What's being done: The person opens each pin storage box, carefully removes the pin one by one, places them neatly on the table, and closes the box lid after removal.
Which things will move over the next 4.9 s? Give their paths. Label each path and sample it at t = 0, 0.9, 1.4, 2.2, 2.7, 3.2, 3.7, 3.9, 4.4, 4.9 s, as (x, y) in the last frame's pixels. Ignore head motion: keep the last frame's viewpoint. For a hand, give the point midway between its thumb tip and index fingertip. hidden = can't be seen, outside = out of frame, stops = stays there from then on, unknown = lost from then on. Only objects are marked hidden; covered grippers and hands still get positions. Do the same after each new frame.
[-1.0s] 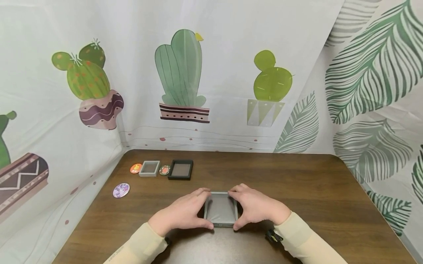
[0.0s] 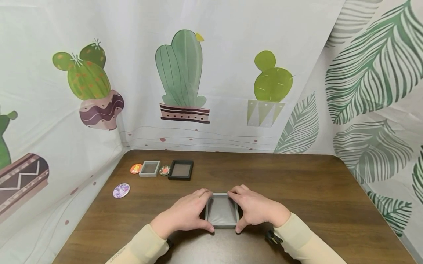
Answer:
large gray square pin storage box: (222, 210) (222, 210) (222, 210) (222, 210) (219, 208) (213, 202) (203, 201) (199, 201) (185, 199) (166, 197)
left hand: (209, 209) (210, 208) (214, 209) (217, 210) (213, 208) (207, 201) (199, 199) (194, 199) (180, 196) (161, 194)
right hand: (227, 209) (227, 209) (227, 209) (228, 209) (224, 203) (220, 192) (215, 195) (211, 199) (208, 203) (208, 203)

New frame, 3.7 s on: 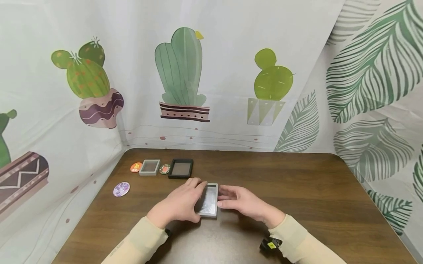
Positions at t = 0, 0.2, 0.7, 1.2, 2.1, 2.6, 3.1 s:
large gray square pin storage box: (203, 199) (199, 200) (185, 198) (165, 195) (150, 190) (146, 191) (144, 192)
left hand: (199, 198) (194, 198) (180, 195) (161, 192) (145, 189) (140, 190) (138, 190)
right hand: (215, 194) (211, 197) (208, 202) stops

